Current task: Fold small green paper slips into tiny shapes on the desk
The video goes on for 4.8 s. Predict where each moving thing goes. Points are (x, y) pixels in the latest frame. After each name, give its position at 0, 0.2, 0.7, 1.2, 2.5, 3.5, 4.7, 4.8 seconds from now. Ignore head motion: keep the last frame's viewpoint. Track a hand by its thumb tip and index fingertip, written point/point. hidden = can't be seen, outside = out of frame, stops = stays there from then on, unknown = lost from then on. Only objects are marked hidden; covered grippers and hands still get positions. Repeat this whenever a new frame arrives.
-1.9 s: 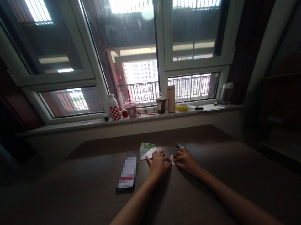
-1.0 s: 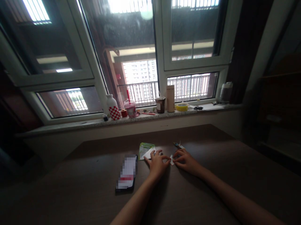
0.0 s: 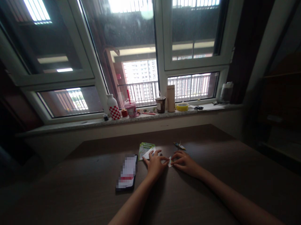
right hand: (173, 165)/(170, 166) (173, 165)/(170, 166) (173, 166)/(170, 166) (173, 164)/(171, 165) (173, 162)/(173, 160) (173, 160)/(173, 159) (176, 163)/(174, 163) (176, 162)/(174, 163)

